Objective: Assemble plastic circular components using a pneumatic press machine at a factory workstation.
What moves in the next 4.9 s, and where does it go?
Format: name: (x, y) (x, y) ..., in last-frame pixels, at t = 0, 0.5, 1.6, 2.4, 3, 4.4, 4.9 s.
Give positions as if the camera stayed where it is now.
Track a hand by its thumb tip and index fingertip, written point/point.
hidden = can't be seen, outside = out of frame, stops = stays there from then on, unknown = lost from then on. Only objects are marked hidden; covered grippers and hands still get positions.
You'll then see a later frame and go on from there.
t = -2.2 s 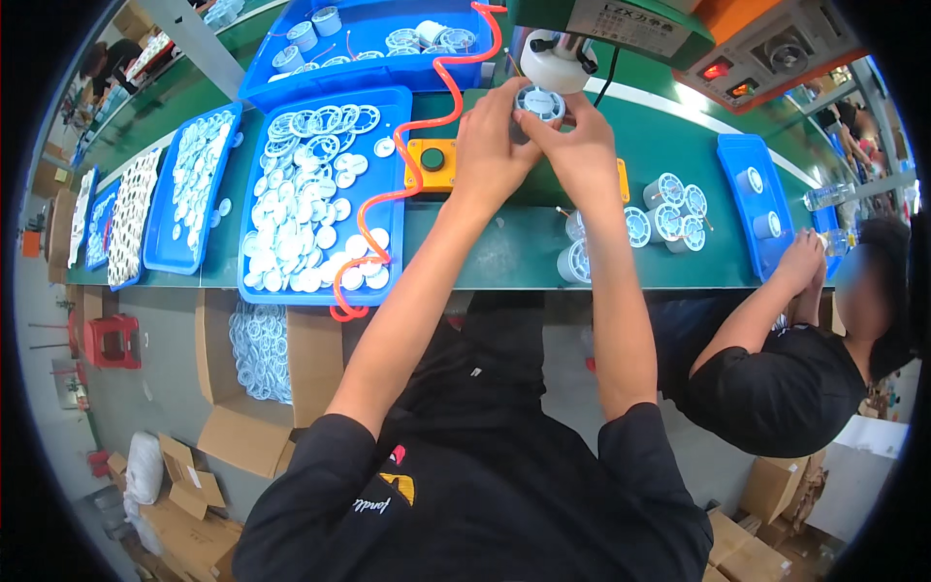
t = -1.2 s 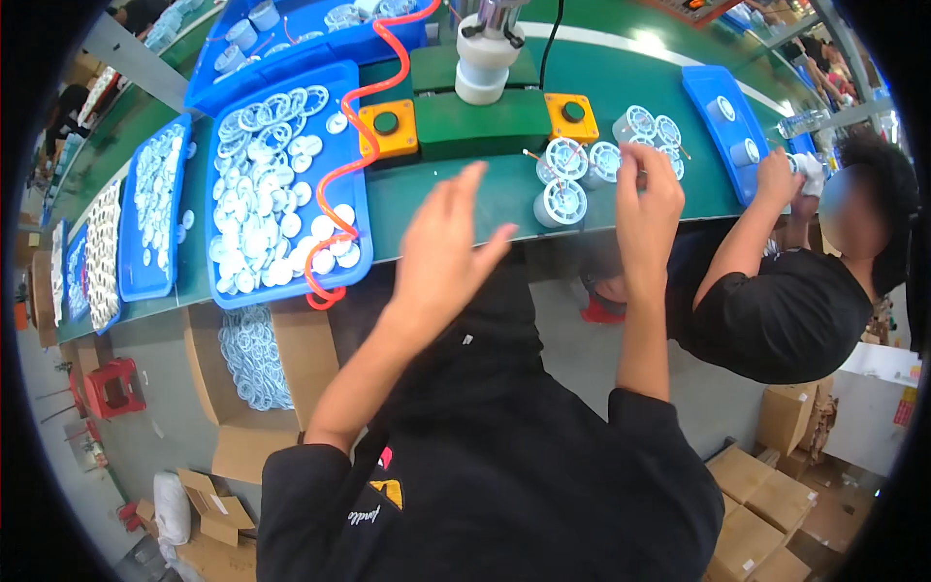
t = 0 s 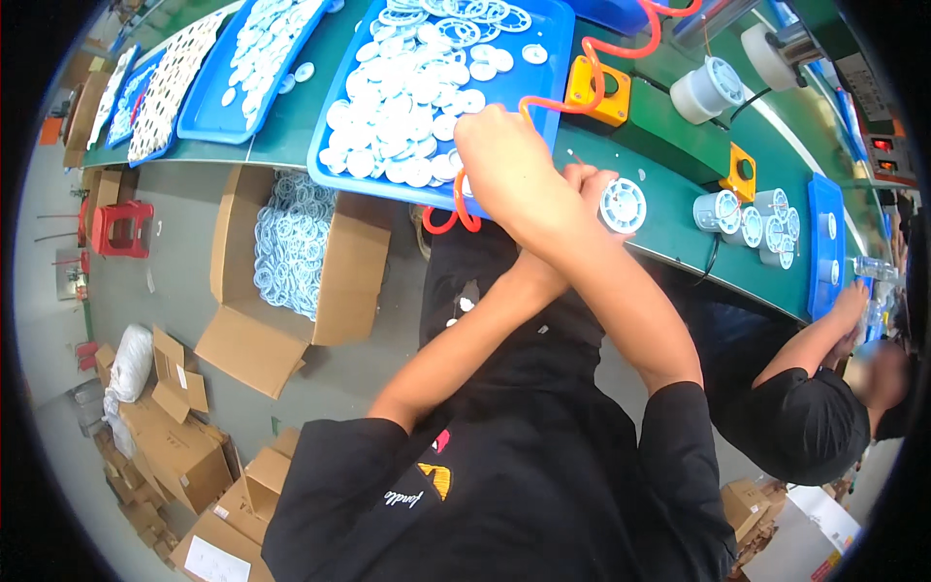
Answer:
pale blue slotted ring: hidden hidden hidden hidden (670, 235) (612, 203) (615, 202)
left hand: (622, 236)/(607, 172) (622, 235)/(611, 170) (606, 231)/(610, 174) (612, 233)/(605, 177) (620, 227)/(611, 162) (598, 239)/(585, 167) (624, 226)/(605, 170)
right hand: (482, 158)/(476, 151) (464, 146)/(462, 121) (610, 233)/(608, 194) (458, 55)/(454, 43) (683, 235)/(686, 214) (611, 235)/(630, 175) (603, 233)/(626, 170)

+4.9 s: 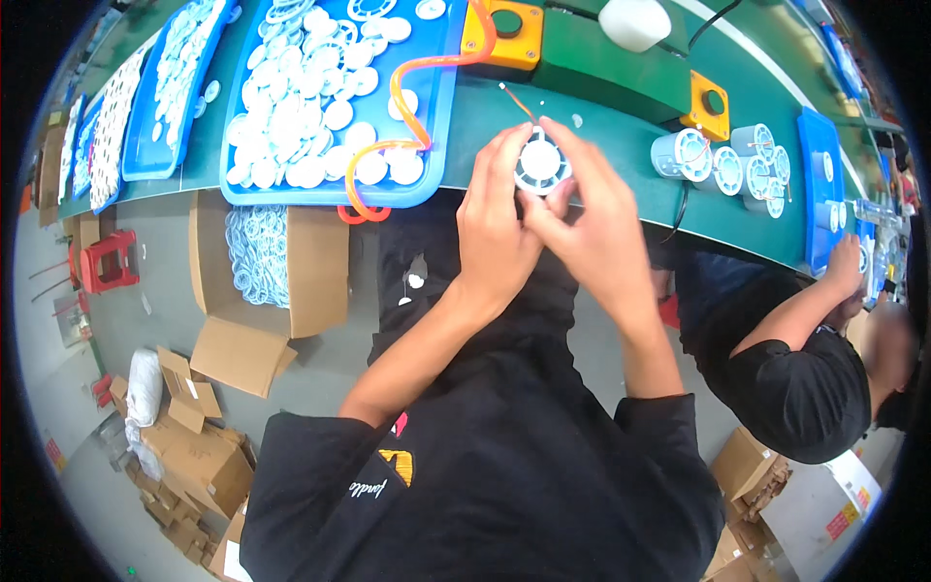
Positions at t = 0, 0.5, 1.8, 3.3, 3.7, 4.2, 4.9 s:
pale blue cylindrical housing: (541, 164) (676, 6) (648, 9) stops
pale blue cylindrical housing: (681, 154) (681, 154) (681, 154) (585, 160) (524, 169) (538, 176) (554, 165)
pale blue slotted ring: (541, 163) (674, 2) outside stops
small white plastic disc: (540, 160) (662, 3) outside hidden hidden hidden hidden
small white plastic disc: hidden hidden hidden (398, 110) (398, 110) (398, 110) (431, 97)
left hand: (562, 187)/(523, 128) (667, 31)/outside (550, 114)/(526, 50) (578, 196)/(569, 107) (544, 192)/(496, 105) (552, 207)/(522, 130) (562, 200)/(529, 137)
right hand: (530, 201)/(548, 124) (641, 15)/outside (703, 111)/(708, 98) (609, 173)/(622, 156) (538, 149)/(546, 140) (522, 120)/(531, 112) (431, 122)/(419, 106)

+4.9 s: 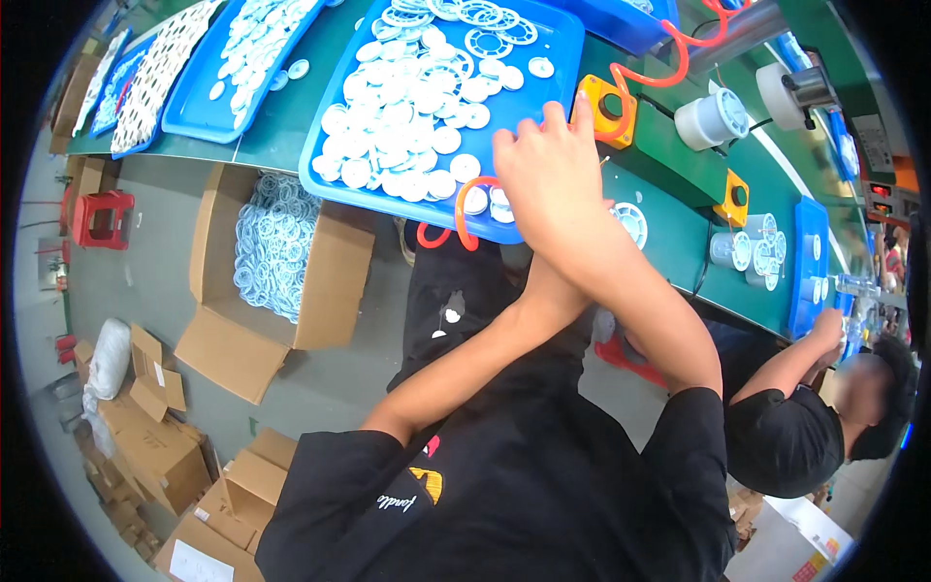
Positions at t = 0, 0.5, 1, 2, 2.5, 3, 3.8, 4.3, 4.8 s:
pale blue cylindrical housing: (720, 116) (720, 116) (720, 116) (720, 116) (720, 116) (720, 116) (720, 116) (726, 116) (787, 228)
pale blue cylindrical housing: (627, 227) (612, 226) (624, 232) (623, 226) (611, 231) (617, 227) (621, 230) (621, 233) (605, 217)
pale blue slotted ring: (732, 112) (732, 112) (732, 112) (732, 112) (732, 112) (732, 112) (731, 111) (731, 110) (787, 224)
pale blue slotted ring: hidden hidden hidden (593, 30) (660, 232) (623, 225) (625, 229) (627, 233) (612, 217)
small white plastic disc: (558, 147) (595, 148) (625, 231) (625, 222) (608, 228) (614, 226) (614, 226) (610, 228) (591, 212)
left hand: (619, 257)/(606, 199) (604, 256)/(602, 197) (605, 259)/(609, 203) (609, 253)/(609, 200) (599, 259)/(598, 203) (590, 256)/(598, 200) (619, 260)/(608, 198) (615, 253)/(605, 194) (609, 239)/(588, 181)
right hand: (528, 165)/(520, 147) (600, 146)/(612, 131) (652, 218)/(657, 200) (612, 5)/outside (636, 241)/(665, 215) (592, 242)/(631, 200) (592, 248)/(618, 203) (704, 112)/(733, 108) (758, 215)/(784, 220)

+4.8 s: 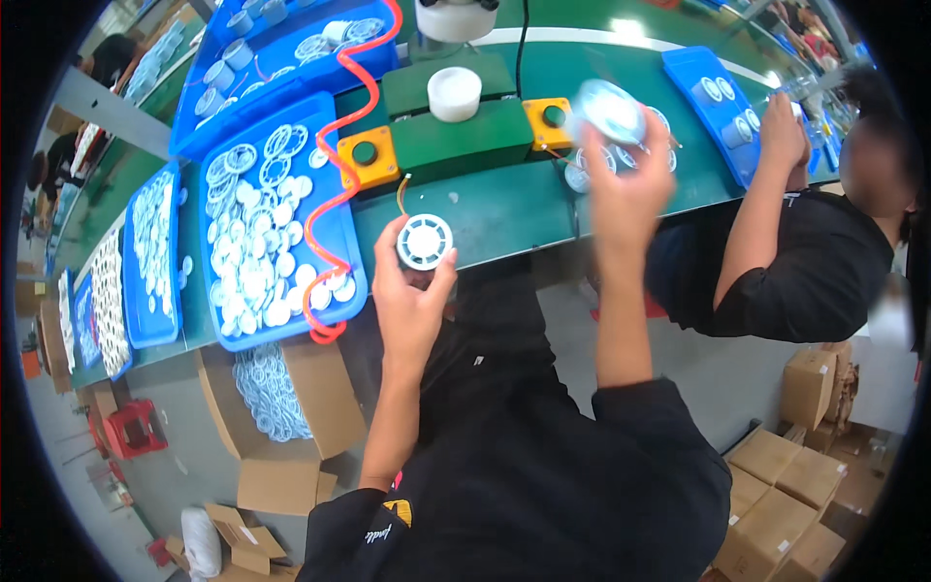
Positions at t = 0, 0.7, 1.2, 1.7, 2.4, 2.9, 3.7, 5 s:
pale blue cylindrical housing: (608, 115) (700, 167) hidden hidden hidden hidden hidden hidden
pale blue cylindrical housing: (423, 243) (471, 62) (469, 68) (461, 77) stops
pale blue cylindrical housing: (580, 170) (580, 170) (580, 170) (580, 170) (580, 170) (584, 184) hidden (456, 215)
pale blue slotted ring: (423, 242) (472, 56) (469, 61) stops
left hand: (452, 253)/(408, 218) (497, 73)/(456, 44) (501, 81)/(455, 44) (474, 139)/(412, 81) (424, 193)/(394, 152) (574, 238)/(575, 175) (470, 247)/(435, 212) (472, 241)/(427, 207)
right hand: (578, 126)/(622, 105) (631, 184)/(633, 168) (489, 41)/(475, 42) (542, 53)/(546, 44) (599, 119)/(599, 110) (574, 204)/(590, 190) (313, 176)/(309, 165) (257, 130)/(252, 113)

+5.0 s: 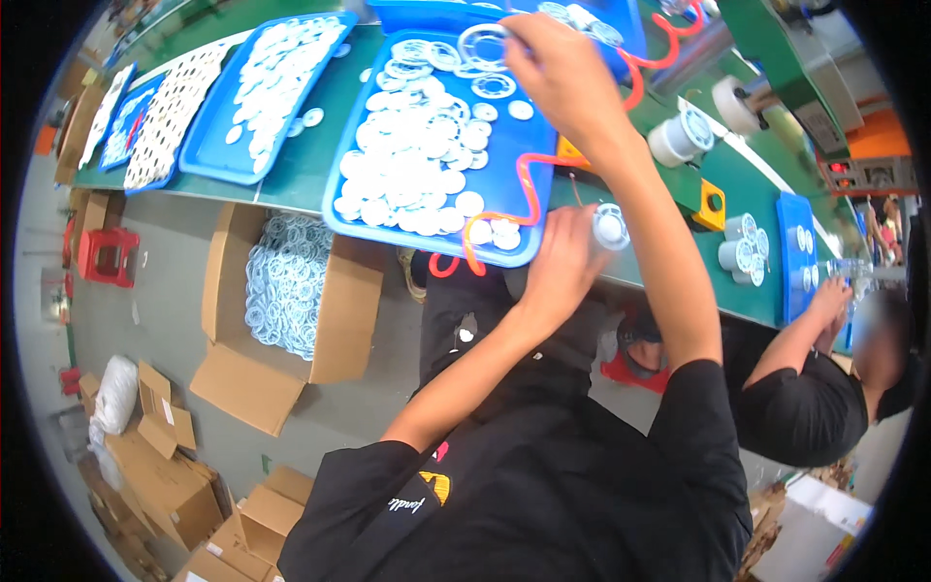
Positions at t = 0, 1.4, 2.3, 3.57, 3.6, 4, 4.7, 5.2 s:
pale blue cylindrical housing: (688, 134) (688, 134) (688, 134) (769, 295) stops
pale blue cylindrical housing: (608, 227) (613, 230) (612, 229) (694, 125) (694, 126) (686, 128) stops
pale blue slotted ring: (698, 129) (698, 129) (698, 129) (777, 295) stops
pale blue slotted ring: (486, 47) (618, 228) (611, 228) (697, 120) stops
left hand: (606, 254)/(592, 207) (592, 256)/(587, 208) (620, 252)/(596, 204) (704, 140)/(677, 96) (704, 140)/(677, 96) (694, 147)/(673, 100) (632, 212)/(620, 149) (590, 191)/(581, 144)
right hand: (506, 47)/(508, 30) (604, 252)/(620, 206) (628, 222)/(653, 184) (750, 302)/(769, 314) (750, 305)/(768, 316) (721, 164)/(712, 150) (719, 184)/(720, 178) (700, 215)/(716, 203)

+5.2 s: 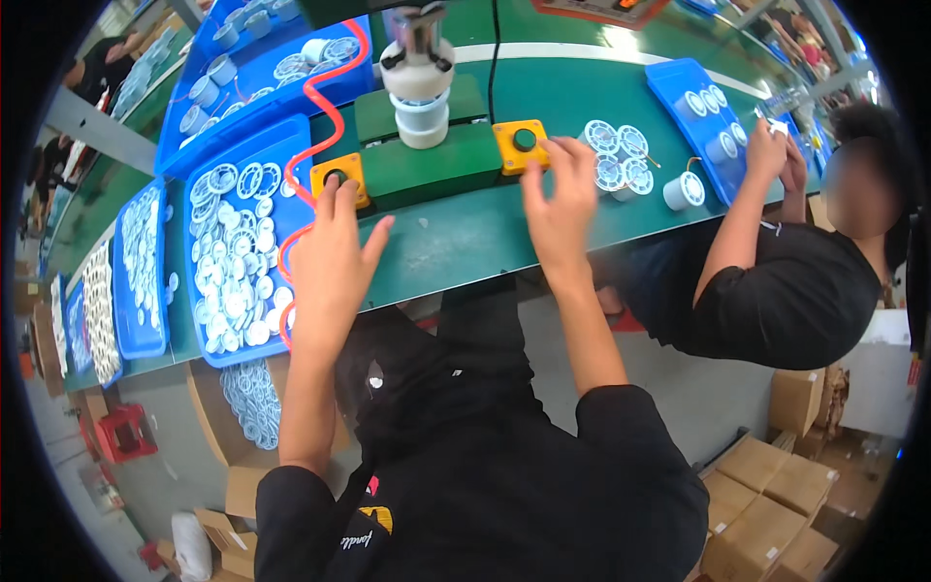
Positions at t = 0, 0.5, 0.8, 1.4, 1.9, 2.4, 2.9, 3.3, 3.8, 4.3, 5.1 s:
pale blue cylindrical housing: (605, 175) (606, 191) (504, 252) (438, 233) (435, 242) (427, 244) (421, 244) (435, 236) (423, 253) (420, 244) (414, 248)
pale blue slotted ring: (249, 180) (249, 180) (249, 180) (249, 180) (249, 180) (249, 180) (249, 180) (249, 180) (330, 189) (453, 210) (480, 228)
small white plastic disc: hidden hidden hidden hidden hidden hidden (390, 212) (400, 222) (411, 233) (420, 242) (416, 245)
left hand: (382, 221)/(347, 185) (528, 307)/(522, 258) (500, 298)/(478, 218) (452, 266)/(421, 227) (457, 270)/(409, 229) (454, 267)/(403, 236) (442, 264)/(394, 229) (443, 267)/(398, 235) (444, 262)/(397, 235) (442, 262)/(395, 231) (436, 266)/(388, 236)
right hand: (531, 165)/(543, 142) (607, 208)/(616, 194) (516, 287)/(514, 267) (282, 228)/(270, 222) (299, 226)/(291, 210) (300, 235)/(295, 222) (392, 230)/(394, 208) (353, 244)/(337, 230) (277, 175)/(271, 162) (482, 204)/(483, 202) (481, 264)/(488, 209)

